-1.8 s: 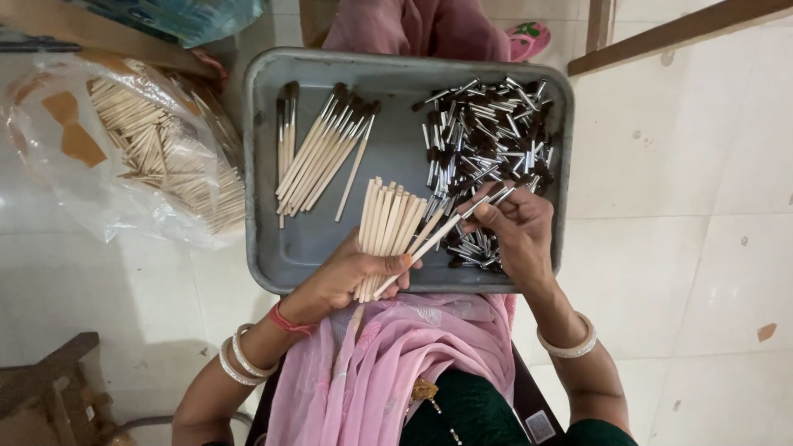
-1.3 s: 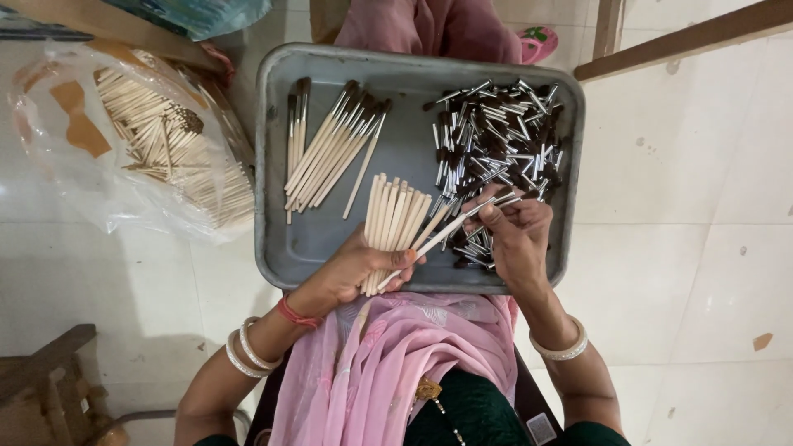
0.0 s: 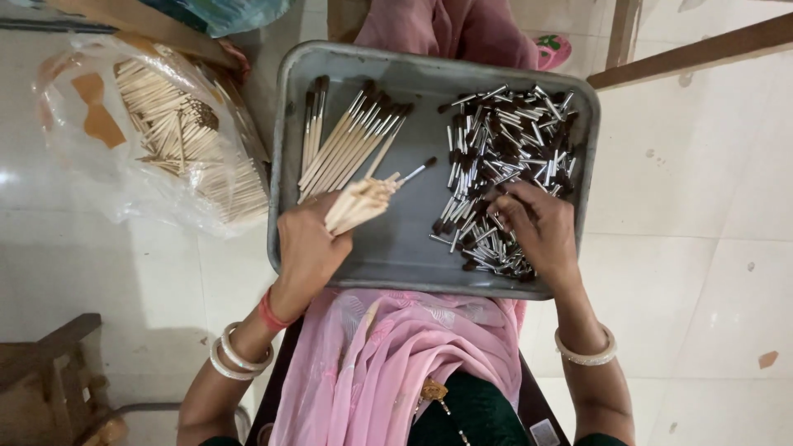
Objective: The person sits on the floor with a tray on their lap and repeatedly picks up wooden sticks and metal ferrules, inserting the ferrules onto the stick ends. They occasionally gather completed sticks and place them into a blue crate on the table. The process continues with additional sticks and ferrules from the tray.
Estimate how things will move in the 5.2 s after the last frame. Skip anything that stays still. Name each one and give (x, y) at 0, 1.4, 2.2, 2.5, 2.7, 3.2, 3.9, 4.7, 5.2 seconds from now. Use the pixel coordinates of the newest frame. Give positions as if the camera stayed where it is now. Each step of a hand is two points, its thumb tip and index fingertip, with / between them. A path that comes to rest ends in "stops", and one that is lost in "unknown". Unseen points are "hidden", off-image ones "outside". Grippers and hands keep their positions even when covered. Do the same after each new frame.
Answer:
bundle of wooden sticks: (358, 207) (387, 229) (409, 258) (392, 238) (354, 218) (385, 235) (408, 250) (328, 185) (394, 235)
wooden stick with brush ferrule: (387, 188) (359, 174) (359, 174) (359, 174) (359, 174) hidden hidden hidden hidden
wooden stick with brush ferrule: hidden (432, 241) (432, 232) (408, 212) (366, 194) stops
left hand: (352, 223)/(356, 197) (404, 257)/(407, 258) (390, 261)/(398, 242) (376, 245)/(377, 228) (342, 236)/(347, 209) (409, 264)/(410, 265) (393, 266)/(404, 238) (329, 202)/(329, 178) (413, 257)/(421, 246)
right hand: (501, 199)/(491, 191) (493, 202)/(480, 204) (482, 205)/(470, 197) (469, 195)/(463, 184) (485, 186)/(477, 173) (468, 201)/(463, 191) (454, 202)/(452, 195) (489, 231)/(483, 223) (484, 200)/(486, 192)

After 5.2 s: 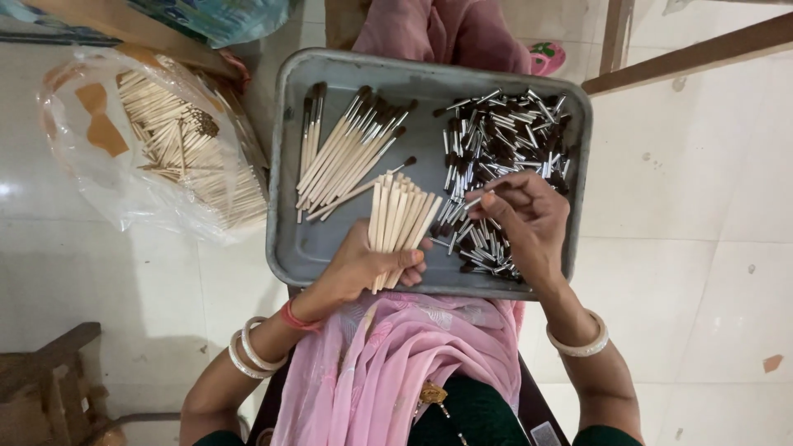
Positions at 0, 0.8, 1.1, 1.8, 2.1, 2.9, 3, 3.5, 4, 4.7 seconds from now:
bundle of wooden sticks: (398, 230) (418, 243) (375, 222) (387, 224) (387, 225) (403, 233) (376, 219) (391, 212) (402, 226) (399, 221)
wooden stick with brush ferrule: (476, 202) (442, 220) (410, 219) (360, 197) (360, 197) (360, 197) hidden hidden hidden hidden
wooden stick with brush ferrule: hidden hidden hidden hidden (432, 224) (431, 210) (398, 194) (367, 191) stops
left hand: (416, 252)/(424, 242) (403, 258)/(413, 229) (371, 241)/(375, 203) (406, 242)/(407, 235) (413, 244)/(414, 248) (382, 249)/(398, 223) (363, 237)/(374, 208) (404, 231)/(413, 213) (424, 251)/(426, 254) (419, 257)/(419, 261)
right hand: (488, 195)/(490, 187) (467, 208)/(470, 209) (457, 206)/(463, 182) (494, 224)/(497, 213) (499, 222)/(497, 213) (463, 216)/(462, 202) (466, 233)/(473, 218) (482, 237)/(487, 228) (501, 212)/(500, 202) (484, 216)/(490, 216)

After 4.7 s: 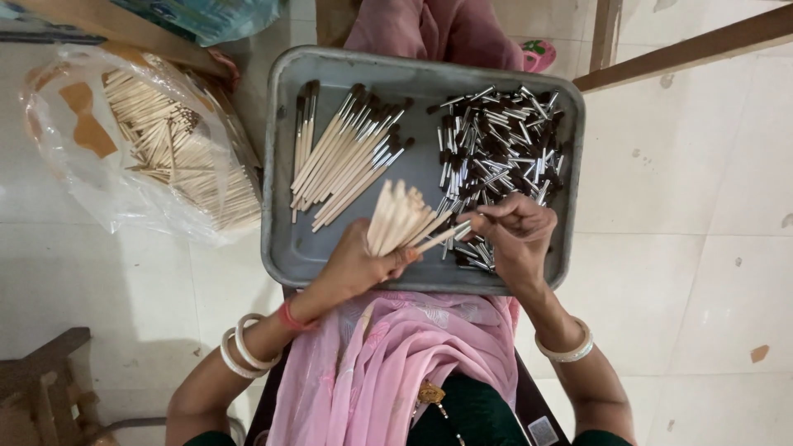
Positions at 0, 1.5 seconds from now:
bundle of wooden sticks: (395, 221) (373, 210)
wooden stick with brush ferrule: (430, 228) (412, 148)
wooden stick with brush ferrule: (440, 238) (388, 185)
left hand: (415, 257)/(416, 260) (360, 235)/(366, 201)
right hand: (479, 215)/(485, 215) (446, 206)/(453, 173)

